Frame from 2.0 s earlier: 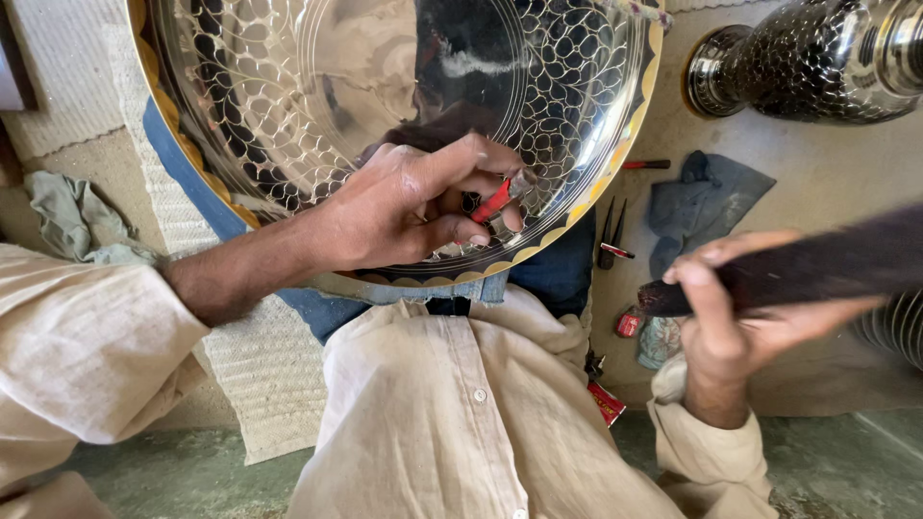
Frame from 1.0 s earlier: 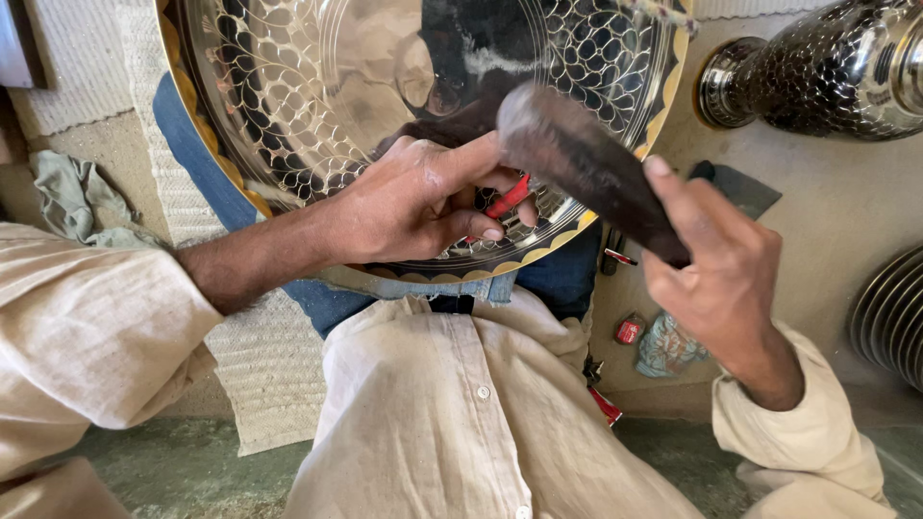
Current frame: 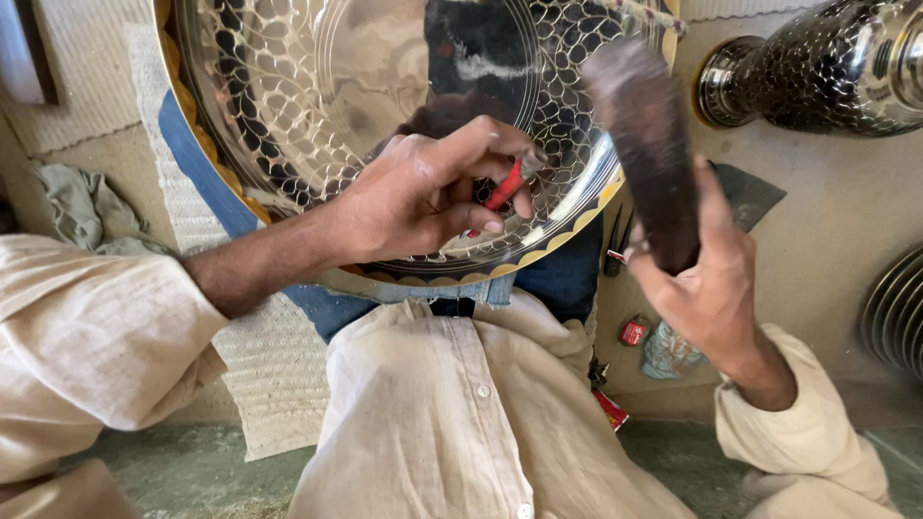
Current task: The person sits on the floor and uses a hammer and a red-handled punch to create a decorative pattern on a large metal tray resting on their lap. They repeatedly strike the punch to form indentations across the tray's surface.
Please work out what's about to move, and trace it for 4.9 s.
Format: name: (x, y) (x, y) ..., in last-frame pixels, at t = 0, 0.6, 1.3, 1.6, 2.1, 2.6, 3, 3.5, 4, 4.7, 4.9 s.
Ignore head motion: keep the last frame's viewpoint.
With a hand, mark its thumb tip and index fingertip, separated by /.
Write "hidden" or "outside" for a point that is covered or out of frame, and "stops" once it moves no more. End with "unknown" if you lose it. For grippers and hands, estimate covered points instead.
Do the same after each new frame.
dark wooden hammer stick: (652, 166) (739, 138) (746, 137) (596, 177) (615, 167) (645, 170) (715, 204) (831, 261) (727, 139) (600, 159) (630, 151)
left hand: (503, 225)/(529, 153) (501, 232)/(530, 157) (502, 232)/(537, 160) (500, 236)/(542, 164) (503, 236)/(539, 170) (503, 201)/(532, 145) (499, 213)/(524, 129) (496, 220)/(529, 148) (499, 217)/(529, 141) (500, 218)/(539, 138) (500, 219)/(535, 147)
right hand: (635, 239)/(696, 146) (646, 230)/(730, 142) (644, 227)/(742, 129) (658, 233)/(652, 169) (655, 220)/(671, 156) (627, 244)/(684, 162) (584, 239)/(654, 192) (763, 261)/outside (650, 223)/(679, 159) (648, 214)/(717, 126) (647, 215)/(700, 138)

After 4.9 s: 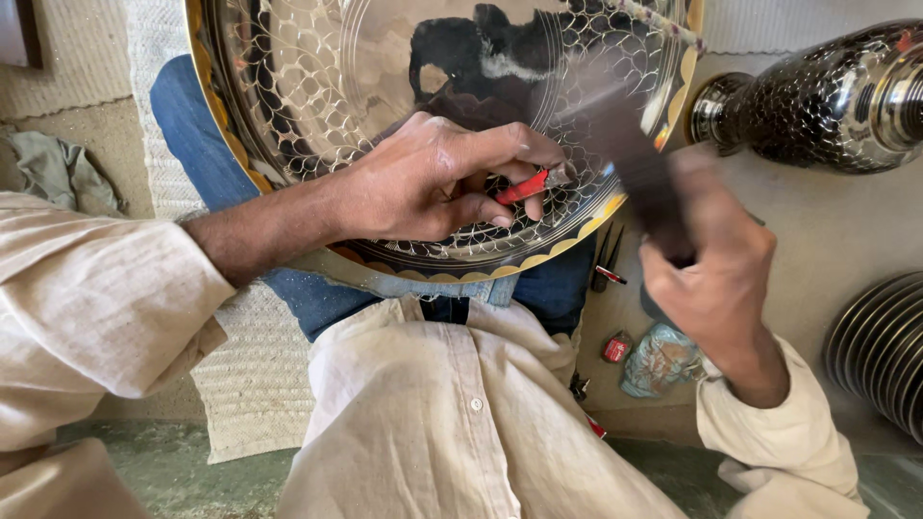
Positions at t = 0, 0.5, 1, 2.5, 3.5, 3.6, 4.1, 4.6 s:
dark wooden hammer stick: (637, 166) (660, 170) (768, 143) (809, 224) (689, 139) (670, 149) (639, 180) (725, 175)
right hand: (647, 230)/(709, 156) (640, 243)/(704, 163) (651, 233)/(735, 160) (690, 240)/(863, 173) (658, 220)/(712, 135) (651, 229)/(730, 133) (664, 230)/(710, 150) (669, 250)/(741, 172)

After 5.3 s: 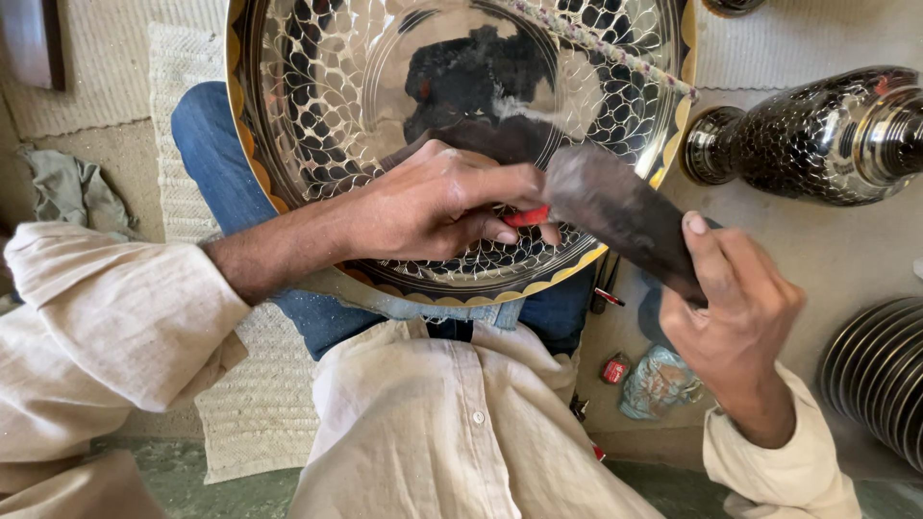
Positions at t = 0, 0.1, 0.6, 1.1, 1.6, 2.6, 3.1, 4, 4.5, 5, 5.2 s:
red-handled metal punch: (528, 218) (523, 165) (471, 202) (481, 221) (479, 220) (482, 216) (496, 222) (497, 220) (502, 218) stops
dark wooden hammer stick: (635, 223) (681, 225) (693, 189) (685, 192) (655, 163) (625, 181) (616, 181) (654, 135) (609, 159) (594, 186) (587, 197)
large round engraved metal tray: (461, 92) (461, 92) (433, 91) (453, 90) stops
left hand: (526, 228)/(569, 192) (516, 173)/(557, 144) (482, 241)/(476, 160) (479, 261)/(488, 178) (475, 255)/(483, 175) (495, 248)/(480, 175) (506, 256)/(491, 179) (507, 250)/(492, 179) (508, 249)/(499, 184) (511, 247)/(505, 179) (511, 248)/(506, 177)
right hand: (671, 269)/(715, 215) (659, 275)/(742, 223) (593, 268)/(641, 232) (640, 288)/(736, 210) (660, 267)/(694, 146) (638, 267)/(676, 165) (663, 235)/(677, 146) (667, 242)/(655, 116) (665, 245)/(610, 155) (666, 239)/(638, 134) (675, 246)/(623, 162)

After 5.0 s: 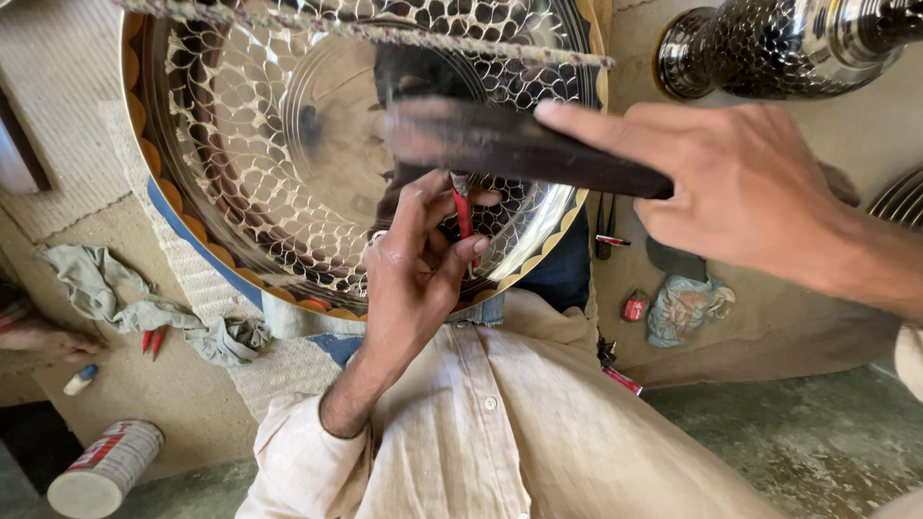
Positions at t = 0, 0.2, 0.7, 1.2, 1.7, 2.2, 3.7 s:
dark wooden hammer stick: (548, 150) (548, 159) (554, 143) (594, 101) (566, 147) (557, 168) (643, 101)
left hand: (479, 236)/(451, 172) (479, 237)/(451, 171) (481, 238)/(456, 177) (483, 241)/(460, 175) (482, 244)/(461, 185) (482, 246)/(463, 178) (476, 255)/(464, 198)
right hand: (640, 182)/(575, 85) (654, 185)/(573, 114) (655, 201)/(577, 97) (636, 208)/(599, 79) (642, 205)/(584, 127) (644, 209)/(606, 97) (635, 216)/(614, 112)

